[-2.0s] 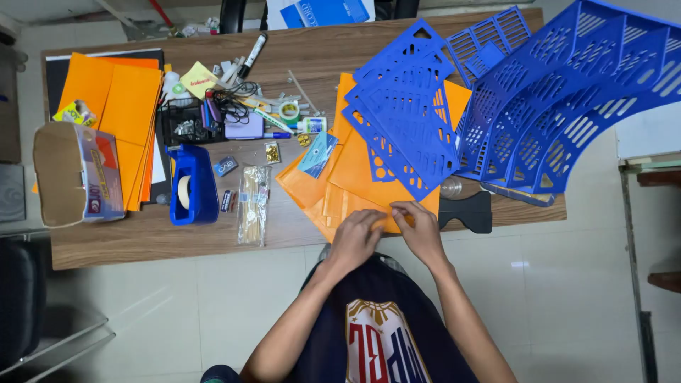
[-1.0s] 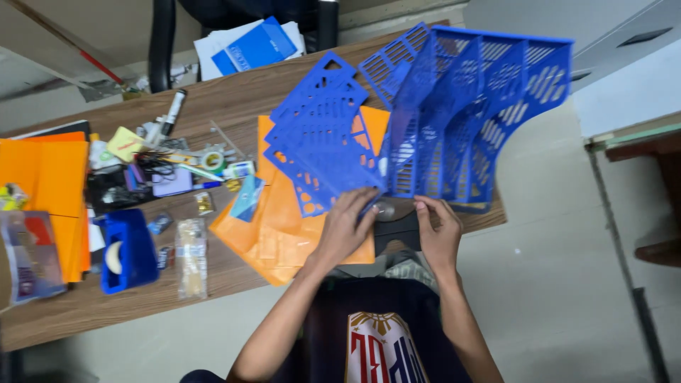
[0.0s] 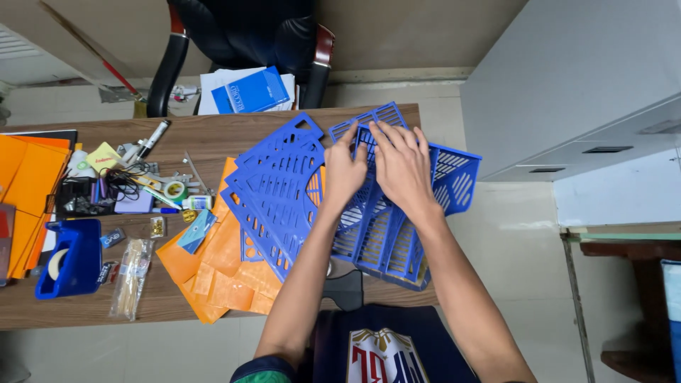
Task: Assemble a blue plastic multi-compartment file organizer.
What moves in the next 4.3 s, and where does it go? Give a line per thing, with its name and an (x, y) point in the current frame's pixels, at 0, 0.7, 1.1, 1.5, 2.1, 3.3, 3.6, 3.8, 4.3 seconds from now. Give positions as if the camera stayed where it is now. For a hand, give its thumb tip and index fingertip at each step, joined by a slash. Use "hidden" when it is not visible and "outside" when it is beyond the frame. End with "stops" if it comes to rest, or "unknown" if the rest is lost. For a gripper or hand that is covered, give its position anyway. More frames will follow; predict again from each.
blue plastic multi-compartment file organizer: (399, 207) (397, 211) (393, 198) (394, 202) (399, 203) (400, 234) (406, 242) (407, 247) (401, 230)
left hand: (363, 143)/(355, 121) (370, 147)/(369, 114) (364, 146)/(365, 109) (366, 143)/(365, 108) (326, 147)/(338, 144) (357, 172)/(364, 169) (356, 179)/(368, 167) (356, 178)/(367, 165) (353, 169)/(364, 171)
right hand: (377, 150)/(372, 124) (379, 148)/(377, 122) (427, 153)/(433, 130) (419, 157)/(431, 129) (510, 168)/(502, 159) (434, 198)/(438, 185) (445, 193)/(436, 184) (441, 201)/(438, 190) (434, 199)/(432, 187)

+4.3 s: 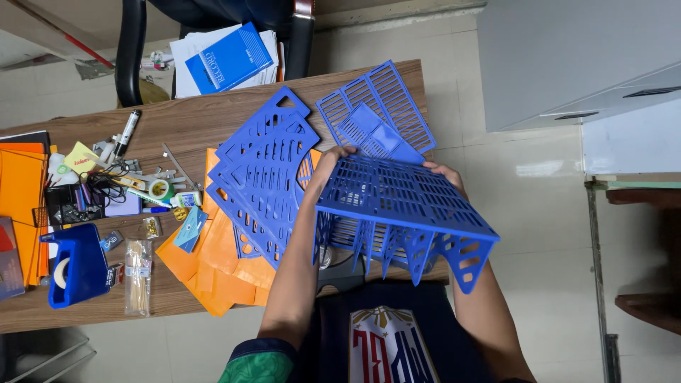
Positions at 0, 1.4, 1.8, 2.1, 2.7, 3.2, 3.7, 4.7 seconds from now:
blue plastic multi-compartment file organizer: (396, 215) (393, 203) (398, 213) (398, 209) (383, 220) (382, 186) (395, 189) (429, 185)
left hand: (342, 151)/(354, 151) (322, 128)/(349, 119) (344, 135)/(360, 133) (342, 133)/(358, 133) (289, 201)/(292, 192) (312, 251)/(314, 240) (325, 233)/(323, 204) (351, 219)/(350, 174)
right hand: (429, 180)/(427, 166) (480, 138)/(452, 135) (474, 143)/(457, 138) (472, 141)/(458, 136) (481, 220)/(481, 205) (319, 249)/(318, 229) (365, 234)/(398, 218) (401, 223)/(411, 210)

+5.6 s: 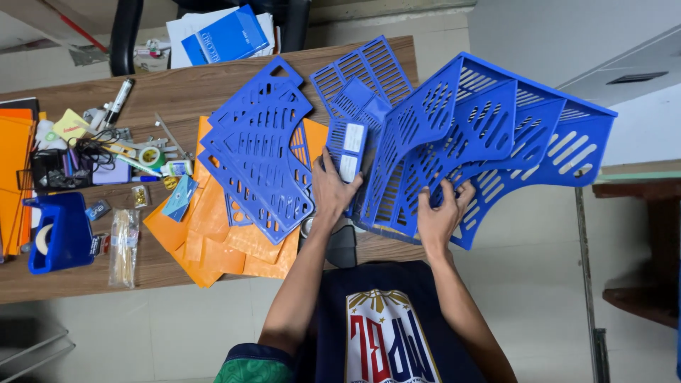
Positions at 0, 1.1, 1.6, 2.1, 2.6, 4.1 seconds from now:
blue plastic multi-compartment file organizer: (468, 149) (394, 153) (402, 148) stops
narrow blue slatted panel with white labels: (348, 154) (291, 212) (336, 222) (361, 234) (369, 245) (375, 242)
left hand: (362, 177)/(321, 148) (298, 215)/(240, 188) (342, 225)/(276, 200) (299, 239)/(294, 208) (304, 246)/(316, 231) (325, 235)/(316, 213)
right hand: (425, 190)/(436, 176) (366, 200)/(394, 180) (385, 255)/(394, 230) (412, 248)/(415, 245) (424, 268)/(419, 249) (432, 256)/(423, 249)

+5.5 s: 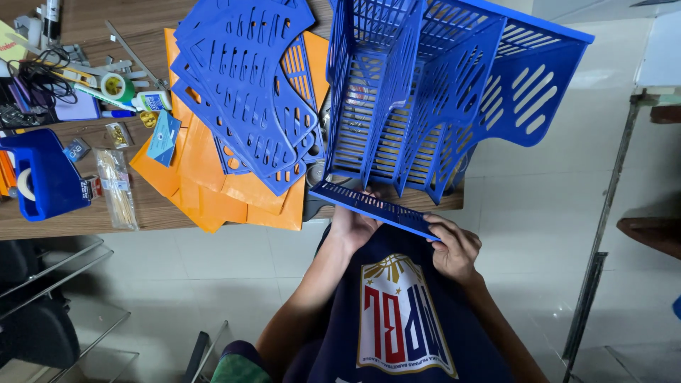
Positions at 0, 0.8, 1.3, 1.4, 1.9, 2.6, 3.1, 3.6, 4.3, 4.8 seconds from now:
narrow blue slatted panel with white labels: (375, 210) (375, 209) (374, 204) (374, 203) (374, 202) stops
left hand: (361, 189)/(367, 193) (358, 191)/(363, 193) (366, 190)/(372, 191) (379, 190)/(388, 187) (386, 188)/(389, 189) (388, 188)/(395, 188) (390, 189)/(398, 191) (395, 188)/(398, 192) (422, 187)/(427, 190) (423, 190)/(422, 196)
right hand: (432, 237)/(432, 226) (436, 236)/(435, 224) (435, 229)/(434, 217) (434, 229)/(433, 216) (432, 226)/(432, 214) (435, 218)/(432, 210) stops

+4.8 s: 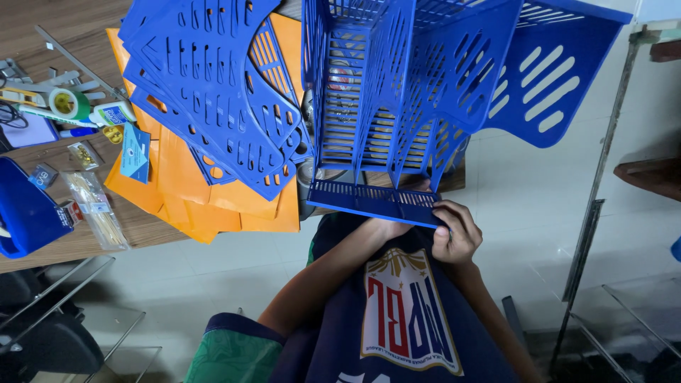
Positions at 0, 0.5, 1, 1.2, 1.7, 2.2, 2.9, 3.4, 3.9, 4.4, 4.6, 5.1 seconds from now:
blue plastic multi-compartment file organizer: (426, 77) (429, 78) (428, 75) (431, 73) (436, 77) (423, 64) (416, 59) (421, 49) (422, 35) (419, 32) (423, 26) (454, 24)
narrow blue slatted panel with white labels: (375, 203) (378, 203) (380, 197) (382, 197) (389, 195) (383, 181) (381, 171) (384, 172) (388, 169) (393, 171) (395, 170) (398, 180)
left hand: (425, 182)/(425, 188) (426, 184)/(428, 187) (416, 181)/(431, 185) (396, 182)/(412, 181) (304, 194)/(317, 209) (333, 171)/(316, 151) (335, 161)/(321, 147) (339, 166)/(322, 151) (338, 159)/(325, 142) (341, 167)/(325, 141) (342, 170)/(324, 141) (344, 174)/(321, 131)
right hand: (439, 222)/(437, 209) (443, 220)/(440, 206) (444, 219)/(467, 190) (447, 218)/(469, 188) (461, 216)/(474, 172) (443, 194)/(444, 157) (433, 177)/(433, 156) (443, 174)/(441, 151) (449, 169)/(445, 139) (453, 164)/(440, 144) (456, 164)/(442, 143) (468, 182)/(458, 141)

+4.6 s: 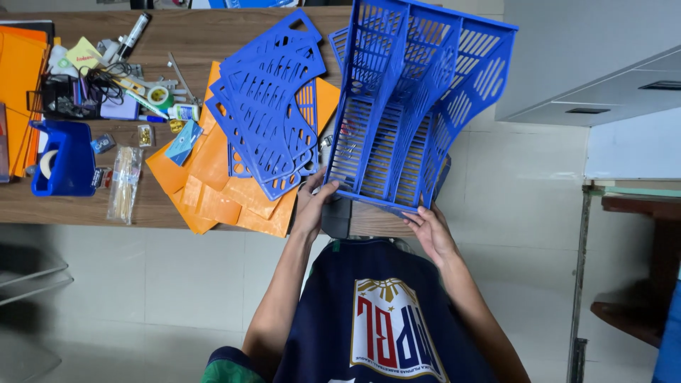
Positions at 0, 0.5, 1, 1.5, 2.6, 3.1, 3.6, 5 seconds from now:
blue plastic multi-compartment file organizer: (406, 106) (424, 104) (465, 106) (574, 98) outside outside outside outside
narrow blue slatted panel with white labels: (375, 202) (375, 203) (421, 200) (525, 201) (602, 137) outside outside outside
left hand: (335, 184)/(326, 169) (336, 184)/(327, 157) (384, 180)/(370, 154) (486, 186)/(464, 160) (588, 99)/(562, 75) outside outside outside
right hand: (422, 208)/(414, 195) (426, 212)/(424, 188) (471, 210)/(462, 187) (583, 208)/(566, 184) (654, 165)/(641, 143) unknown

